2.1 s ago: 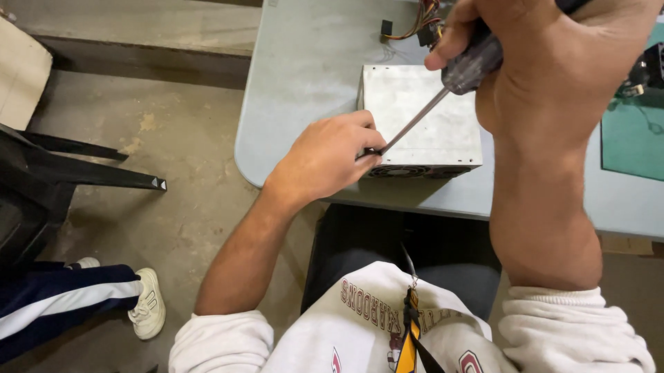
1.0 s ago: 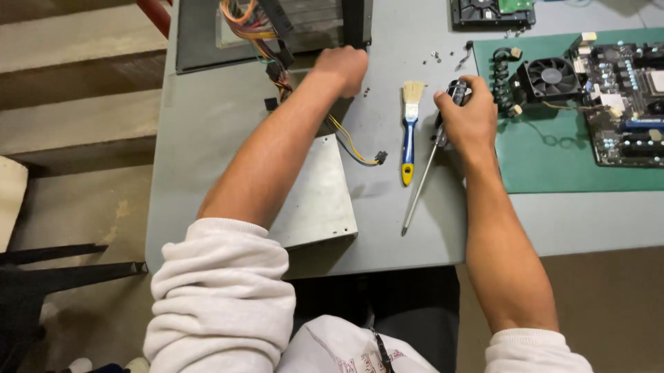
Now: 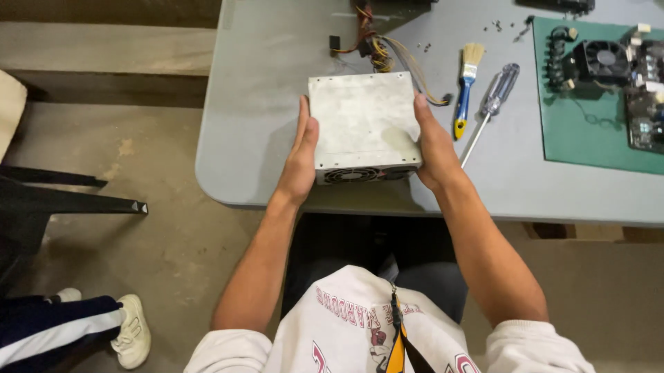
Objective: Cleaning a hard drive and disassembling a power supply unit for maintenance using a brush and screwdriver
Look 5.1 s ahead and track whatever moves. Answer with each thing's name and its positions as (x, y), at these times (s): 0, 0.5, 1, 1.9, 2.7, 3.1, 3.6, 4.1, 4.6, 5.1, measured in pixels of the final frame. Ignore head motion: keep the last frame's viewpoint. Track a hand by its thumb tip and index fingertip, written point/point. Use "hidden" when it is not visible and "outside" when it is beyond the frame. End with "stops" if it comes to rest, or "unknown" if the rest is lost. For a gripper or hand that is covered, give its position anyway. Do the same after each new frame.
grey metal power supply cover: (363, 120) (365, 123) (360, 123) (368, 116) (384, 113) (365, 121) (358, 121) (355, 112) (355, 120) (351, 117)
power supply unit with circuit board and cables: (364, 137) (364, 140) (359, 141) (368, 136) (381, 132) (364, 136) (360, 136) (356, 133) (357, 141) (354, 140)
left hand: (313, 122)/(303, 98) (335, 137)/(307, 93) (340, 100)/(311, 91) (327, 103)/(309, 89) (321, 100)/(307, 100) (311, 112)/(311, 109) (357, 216)/(345, 196) (366, 191)/(369, 169) (375, 197)/(370, 174) (385, 203)/(378, 174)
right hand: (420, 91)/(404, 86) (411, 108)/(413, 89) (376, 115)/(392, 96) (421, 90)/(416, 79) (424, 97)/(424, 90) (379, 186)/(348, 91) (374, 181)/(339, 97) (370, 175)/(344, 85) (367, 174)/(346, 95) (364, 173)/(344, 94)

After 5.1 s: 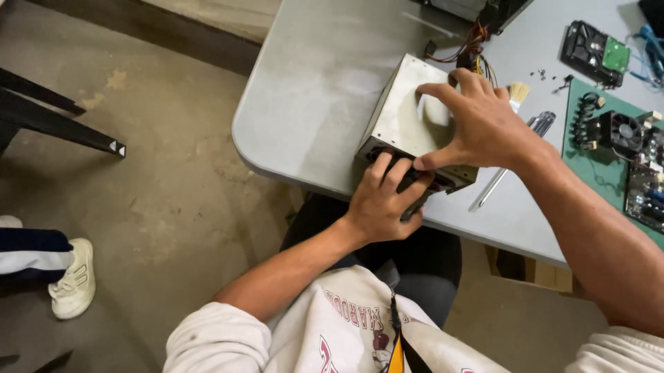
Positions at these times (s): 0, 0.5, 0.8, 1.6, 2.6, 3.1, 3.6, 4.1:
grey metal power supply cover: (420, 114) (422, 114) (428, 112) (428, 107) (447, 93) (459, 118) (455, 129) (436, 118)
power supply unit with circuit board and cables: (415, 137) (414, 140) (415, 140) (410, 143) (400, 132) (406, 129) (394, 125) (393, 144)
left hand: (422, 206)/(429, 176) (413, 203)/(417, 175) (400, 190)/(412, 170) (404, 191)/(407, 171) (358, 96)/(380, 102) (416, 103)/(406, 113) (417, 148)/(415, 145) (410, 177)/(409, 169)
right hand: (417, 171)/(417, 90) (412, 170)/(420, 92) (425, 169)/(424, 92) (430, 166)/(424, 91) (462, 152)/(469, 71) (470, 193)/(505, 105) (490, 171)/(512, 144) (498, 151)/(490, 121)

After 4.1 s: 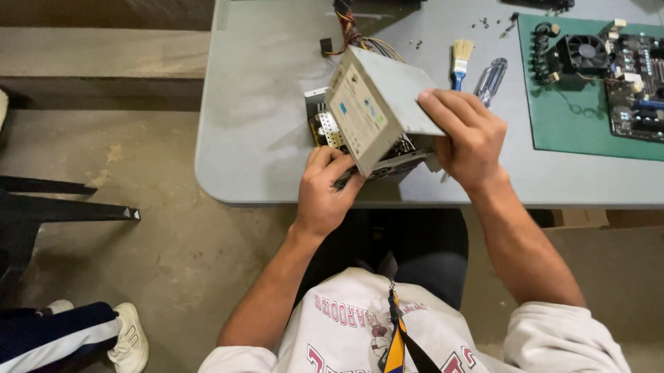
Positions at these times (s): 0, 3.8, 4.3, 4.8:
power supply unit with circuit board and cables: (363, 137) (376, 146) stops
right hand: (429, 124)/(417, 96) (533, 64)/(528, 70) (530, 62)/(525, 69) (486, 80)/(483, 70)

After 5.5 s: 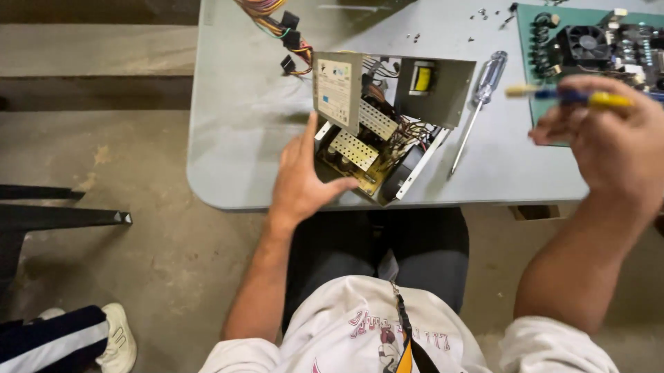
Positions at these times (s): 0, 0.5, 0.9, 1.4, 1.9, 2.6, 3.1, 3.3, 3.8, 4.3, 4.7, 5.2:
blue and yellow paintbrush: (569, 95) (457, 137) (428, 123) (457, 116) (429, 121) (439, 103) (406, 127) (426, 100) (421, 102) (458, 90) (414, 110) (591, 84)
power supply unit with circuit board and cables: (379, 148) (391, 154) (393, 156) (398, 156) (393, 161) (389, 163) (392, 165) (391, 160) (371, 156) (386, 161) stops
left hand: (357, 182)/(308, 116) (379, 179)/(335, 158) (383, 179)/(337, 158) (382, 179)/(335, 155) (379, 181)/(339, 151) (381, 175)/(338, 152) (384, 178)/(339, 150) (383, 177)/(339, 150) (358, 178)/(321, 142) (351, 181)/(319, 142) (357, 176)/(320, 144) (383, 184)/(386, 178)
right hand: (571, 108)/(559, 89) (436, 137)/(438, 142) (411, 114)/(427, 130) (430, 115)/(432, 133) (413, 134)/(412, 125) (406, 96)/(400, 110) (389, 98)/(395, 129) (390, 93)/(385, 112) (395, 102)/(402, 107) (424, 79)/(428, 84) (387, 92)/(418, 113) (615, 112)/(605, 101)

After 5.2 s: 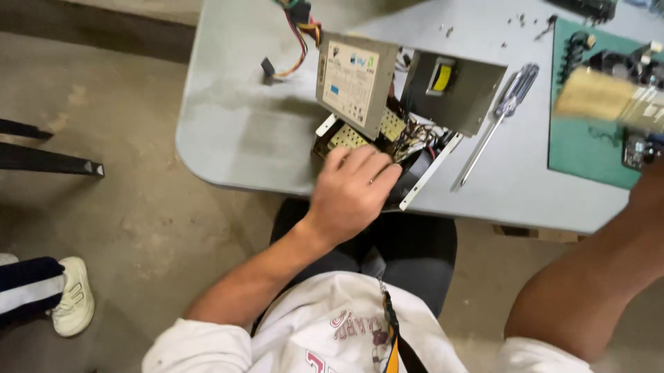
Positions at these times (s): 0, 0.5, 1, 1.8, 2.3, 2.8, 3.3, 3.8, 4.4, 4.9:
blue and yellow paintbrush: (628, 104) (587, 105) (501, 86) (495, 117) (529, 98) (576, 55) (461, 29) (510, 45) (435, 104) outside
grey metal power supply cover: (408, 81) (408, 81) (397, 75) (398, 76) (446, 33) (535, 7) outside outside stops
power supply unit with circuit board and cables: (386, 150) (386, 138) (387, 135) (384, 139) (390, 134) (379, 132) (350, 136) (326, 128) (328, 130) (323, 124)
left hand: (390, 176)/(395, 169) (391, 144)/(388, 153) (389, 144)/(387, 149) (400, 136)/(385, 138) (396, 146)/(392, 137) (378, 147)/(375, 144) (348, 142)/(344, 147) (325, 133)/(310, 111) (319, 127)/(311, 109) (309, 126)/(305, 108)
right hand: (645, 138)/(636, 124) (602, 46)/(577, 53) (479, 79)/(465, 92) (480, 96)/(469, 84) (524, 68)/(534, 73) outside/(594, 6) outside outside/(489, 37) (419, 99)/(405, 112) outside

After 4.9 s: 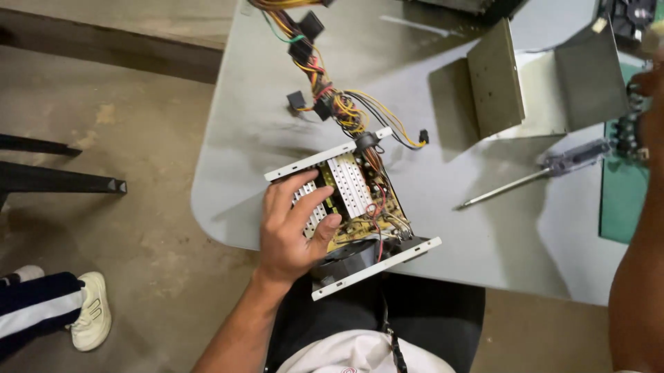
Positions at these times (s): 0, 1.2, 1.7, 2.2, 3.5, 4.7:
blue and yellow paintbrush: (654, 47) (527, 61) (461, 186) (466, 151) (448, 145) (479, 138)
power supply unit with circuit board and cables: (350, 212) (348, 221) (337, 214) (346, 217) (343, 210) (322, 213)
left hand: (334, 218)/(330, 190) (316, 222)/(317, 206) (281, 148)/(297, 162) (285, 152)/(296, 171) (280, 143)/(290, 163) (228, 149)/(252, 159)
right hand: (659, 51)/(645, 47) (511, 36)/(500, 45) (448, 173)/(439, 183) (457, 131)/(440, 134) (422, 136)/(432, 159) (432, 142)/(462, 154)

